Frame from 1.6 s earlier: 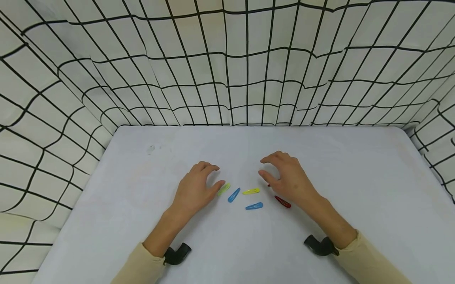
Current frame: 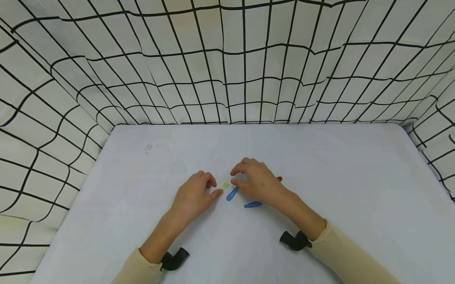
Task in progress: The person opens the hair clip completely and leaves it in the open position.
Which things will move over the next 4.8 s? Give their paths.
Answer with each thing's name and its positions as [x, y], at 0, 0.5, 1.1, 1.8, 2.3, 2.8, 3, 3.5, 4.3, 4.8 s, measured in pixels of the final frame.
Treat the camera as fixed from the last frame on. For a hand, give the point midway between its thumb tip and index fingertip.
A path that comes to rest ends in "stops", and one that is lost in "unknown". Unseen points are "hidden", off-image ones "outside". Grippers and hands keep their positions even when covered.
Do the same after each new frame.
light green snap hair clip: [224, 187] [224, 187] [223, 188] [221, 189] [221, 185] [221, 183] [220, 183] [220, 179] [217, 175] [217, 175]
left hand: [209, 191] [208, 191] [207, 192] [208, 193] [207, 188] [206, 185] [205, 186] [206, 184] [205, 179] [205, 179]
right hand: [223, 179] [220, 181] [218, 185] [218, 188] [218, 183] [217, 182] [216, 182] [215, 179] [212, 171] [212, 172]

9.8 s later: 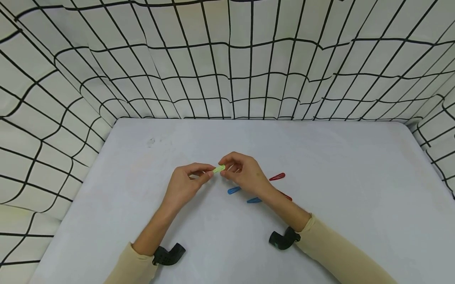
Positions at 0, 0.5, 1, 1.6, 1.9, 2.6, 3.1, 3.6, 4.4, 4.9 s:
light green snap hair clip: [218, 170] [218, 170] [217, 172] [215, 178] [215, 180] [215, 181] [216, 182] [216, 182] hidden hidden
left hand: [205, 171] [204, 171] [203, 173] [203, 181] [202, 183] [202, 184] [204, 181] [208, 182] [219, 190] [221, 194]
right hand: [212, 169] [210, 171] [211, 173] [211, 179] [210, 181] [211, 181] [215, 178] [219, 176] [228, 181] [230, 186]

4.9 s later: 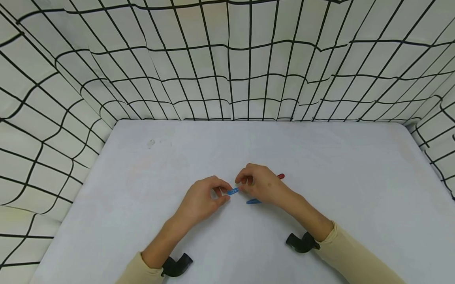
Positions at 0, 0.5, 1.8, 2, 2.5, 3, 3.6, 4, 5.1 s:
left hand: [221, 194] [222, 195] [220, 190] [219, 189] [219, 187] stops

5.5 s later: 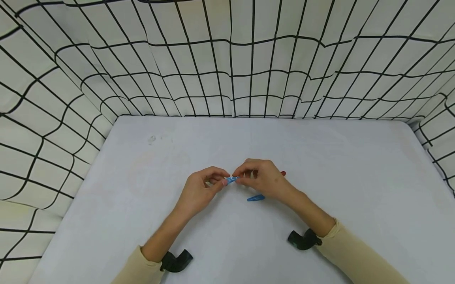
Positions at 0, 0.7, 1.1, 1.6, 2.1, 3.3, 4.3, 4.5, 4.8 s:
blue snap hair clip: [232, 179] [227, 182] [225, 185] [223, 188] [222, 191] [225, 192] [225, 192] [225, 192] hidden
left hand: [220, 180] [217, 185] [214, 189] [212, 191] [210, 195] [217, 189] [231, 192] [232, 193] [236, 195]
right hand: [226, 180] [223, 182] [221, 184] [221, 187] [219, 190] [228, 184] [241, 188] [243, 188] [247, 191]

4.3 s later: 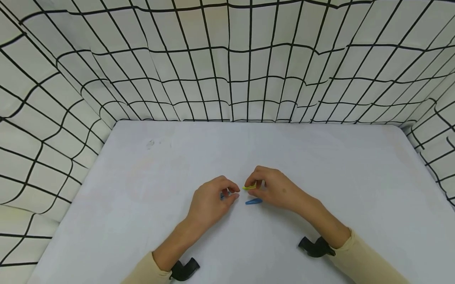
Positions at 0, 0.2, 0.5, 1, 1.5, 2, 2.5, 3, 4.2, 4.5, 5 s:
left hand: [229, 195] [231, 195] [235, 198] [238, 202] [240, 204] [240, 205] [240, 204] [240, 201] [240, 197] stops
right hand: [239, 191] [241, 191] [245, 193] [251, 199] [250, 202] [251, 202] [251, 202] [251, 200] [253, 193] stops

